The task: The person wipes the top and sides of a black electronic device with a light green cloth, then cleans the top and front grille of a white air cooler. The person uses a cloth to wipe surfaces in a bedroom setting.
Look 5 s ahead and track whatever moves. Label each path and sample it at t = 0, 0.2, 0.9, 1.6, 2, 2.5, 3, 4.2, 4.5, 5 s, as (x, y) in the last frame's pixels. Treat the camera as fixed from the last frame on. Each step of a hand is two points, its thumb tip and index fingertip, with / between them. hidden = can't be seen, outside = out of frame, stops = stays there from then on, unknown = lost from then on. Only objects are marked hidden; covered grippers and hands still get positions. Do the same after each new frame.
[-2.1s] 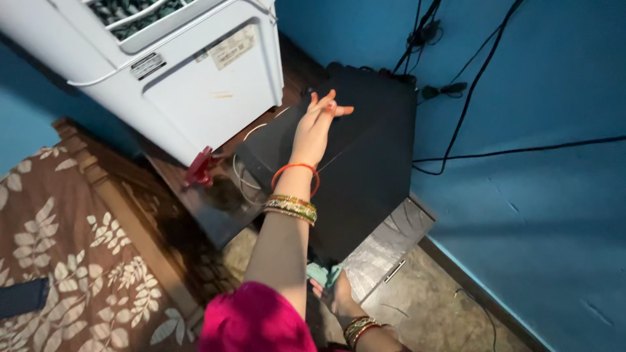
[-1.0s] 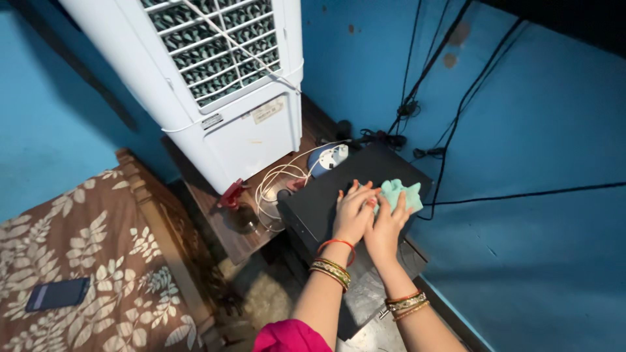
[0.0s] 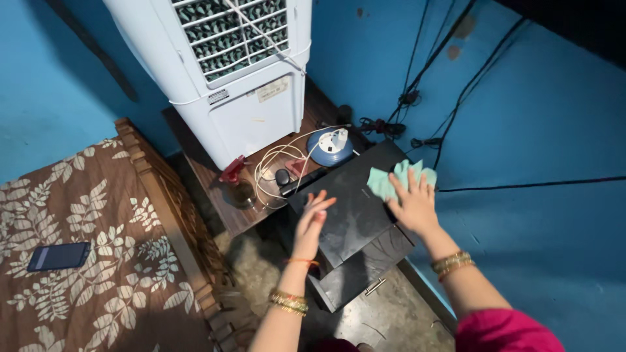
light green cloth: (399, 180) (391, 161) (330, 217) (305, 210) (316, 231) (292, 202) (310, 237) (294, 202) (306, 243) (315, 225)
left hand: (323, 214)/(332, 203) (291, 221)/(304, 207) (285, 227)/(293, 213) (311, 228)/(303, 207) (344, 253)/(317, 229) (297, 196)/(285, 191) (318, 232)/(303, 226) (297, 203)/(286, 190) (303, 238)/(299, 230) (327, 237)/(307, 222)
right hand: (389, 201)/(392, 175) (374, 177)/(380, 155) (320, 251)/(319, 221) (310, 237)/(303, 223) (329, 206)/(328, 193) (329, 209)/(327, 196) (328, 208)/(327, 196) (333, 208)/(330, 194) stops

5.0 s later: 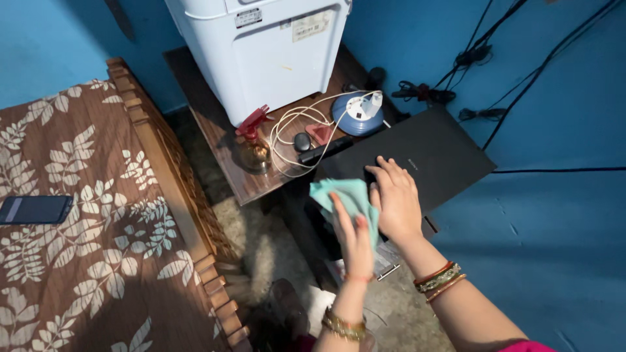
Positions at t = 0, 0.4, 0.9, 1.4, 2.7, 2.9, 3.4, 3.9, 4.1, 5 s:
light green cloth: (346, 203) (309, 206) (326, 244) (316, 234) (344, 189) (357, 202) (387, 191) (423, 168) (371, 181) (361, 166)
left hand: (361, 219)/(335, 199) (307, 201)/(301, 193) (324, 231)/(332, 224) (312, 229)/(317, 223) (366, 221)/(373, 201) (383, 234)/(389, 218) (419, 174)/(412, 151) (373, 108)/(379, 105) (363, 116)/(371, 115) (364, 132)/(360, 142)
right hand: (374, 188)/(371, 169) (373, 187)/(369, 167) (366, 186)/(364, 166) (367, 191)/(364, 169) (406, 198)/(393, 178) (422, 208)/(399, 199) (420, 223)/(426, 187) (401, 179)/(416, 144) (356, 213)/(355, 173) (346, 189)/(351, 150)

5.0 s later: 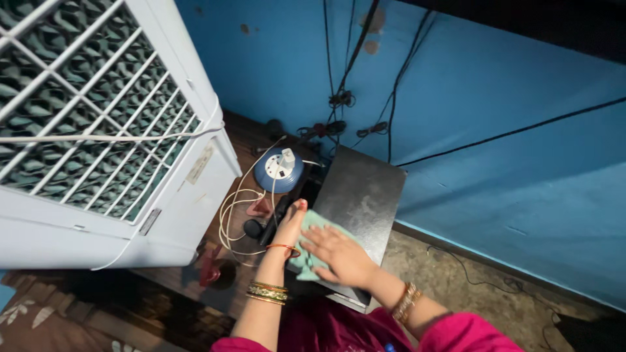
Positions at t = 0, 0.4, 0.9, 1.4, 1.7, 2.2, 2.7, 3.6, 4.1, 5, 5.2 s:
light green cloth: (318, 244) (376, 166) (370, 228) (378, 229) (377, 237) (355, 238) (361, 168) (380, 186) (365, 224) (304, 208) (343, 200)
left hand: (302, 202)/(302, 201) (311, 209)/(302, 201) (311, 218)/(307, 207) (311, 221)/(304, 209) (309, 220)/(305, 210) (321, 225)/(309, 196) (316, 221)/(307, 192) (320, 220)/(312, 195) (321, 218)/(309, 193) (215, 248)/(199, 223) (225, 281)/(209, 266)
right hand: (318, 267)/(304, 238) (363, 177)/(373, 155) (357, 247)/(377, 222) (369, 240)/(396, 224) (369, 248)/(394, 235) (335, 273)/(345, 238) (343, 182)/(357, 158) (373, 211)/(380, 182) (359, 248)/(370, 221) (318, 203)/(311, 200) (355, 191)/(345, 188)

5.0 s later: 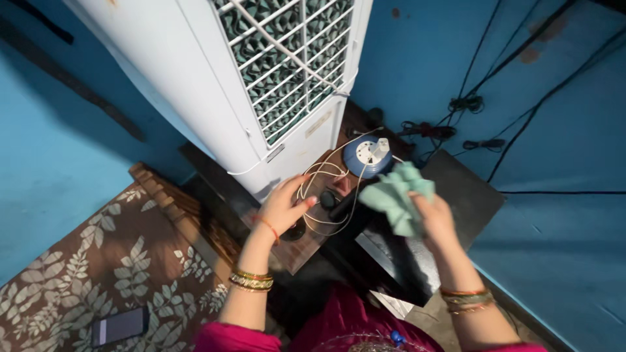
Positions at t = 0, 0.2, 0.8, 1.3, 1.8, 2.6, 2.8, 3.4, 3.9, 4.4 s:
light green cloth: (398, 197) (439, 203) (531, 212) (611, 238) (620, 241) (488, 161) (417, 101) outside outside outside
spray bottle with red trigger: (291, 228) (293, 221) (337, 193) (495, 198) (522, 187) (550, 176) (550, 176) hidden hidden hidden
left hand: (314, 200)/(306, 175) (304, 235)/(294, 217) (345, 193)/(331, 183) (525, 180)/(501, 170) (548, 176)/(523, 167) (418, 130)/(406, 108) (297, 33)/outside outside outside outside
right hand: (415, 196)/(407, 192) (456, 198)/(445, 193) (562, 214)/(546, 196) outside outside (533, 158)/(498, 144) (463, 89)/(427, 77) outside outside outside

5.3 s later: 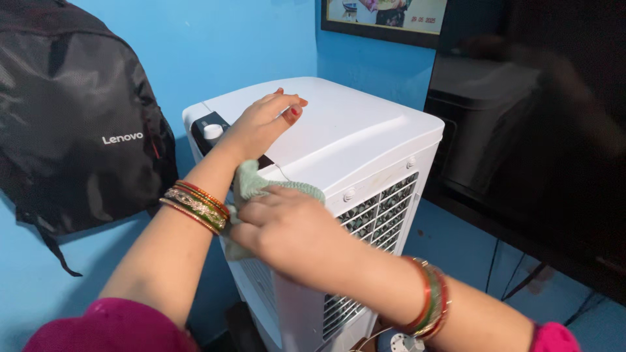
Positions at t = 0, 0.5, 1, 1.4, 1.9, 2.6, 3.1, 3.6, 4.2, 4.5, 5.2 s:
light green cloth: (264, 200) (370, 141) (407, 115) (403, 107) (342, 92) (293, 89) (237, 92) (216, 93) (268, 47) (402, 59) (372, 110)
left hand: (299, 110)/(303, 104) (304, 109)/(302, 105) (293, 107)/(299, 100) (243, 84)/(249, 77) (225, 69)/(241, 64) (208, 58)/(231, 54) (156, 44)/(187, 34) (161, 48)/(215, 64) (216, 57)/(250, 77) (259, 79)/(271, 84) (260, 89)/(273, 92)
right hand: (252, 250)/(237, 232) (378, 157)/(387, 151) (406, 110)/(410, 112) (385, 95)/(400, 101) (323, 81)/(337, 92) (278, 81)/(292, 90) (204, 101)/(244, 85) (195, 129)/(196, 130) (257, 55)/(271, 34) (372, 71)/(400, 63) (352, 108)/(380, 98)

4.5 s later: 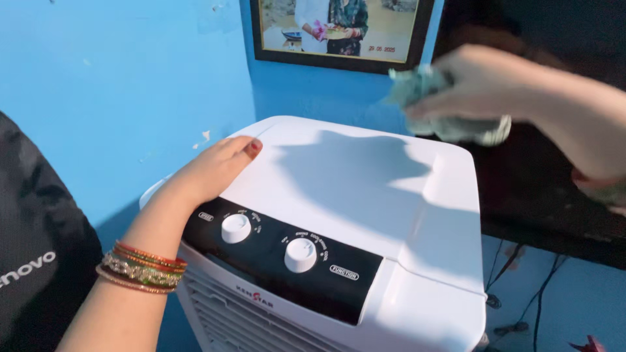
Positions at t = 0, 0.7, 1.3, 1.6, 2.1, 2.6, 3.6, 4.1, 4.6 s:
light green cloth: (442, 105) (377, 151) (289, 140) (272, 157) (263, 196) (305, 219) (389, 146) (348, 179) (313, 140)
left hand: (261, 142)/(261, 140) (258, 153)/(260, 149) (253, 140)/(249, 129) (247, 137)/(242, 124) (246, 139)/(245, 127) (250, 147)/(248, 141) (234, 146)/(231, 151) (246, 146)/(240, 149) (230, 138)/(237, 136)
right hand: (412, 120)/(429, 107) (363, 154)/(375, 136) (278, 145)/(284, 125) (260, 168)/(248, 138) (267, 209)/(230, 185) (343, 240)/(285, 220) (386, 158)/(369, 142) (367, 202)/(332, 185) (306, 147)/(290, 133)

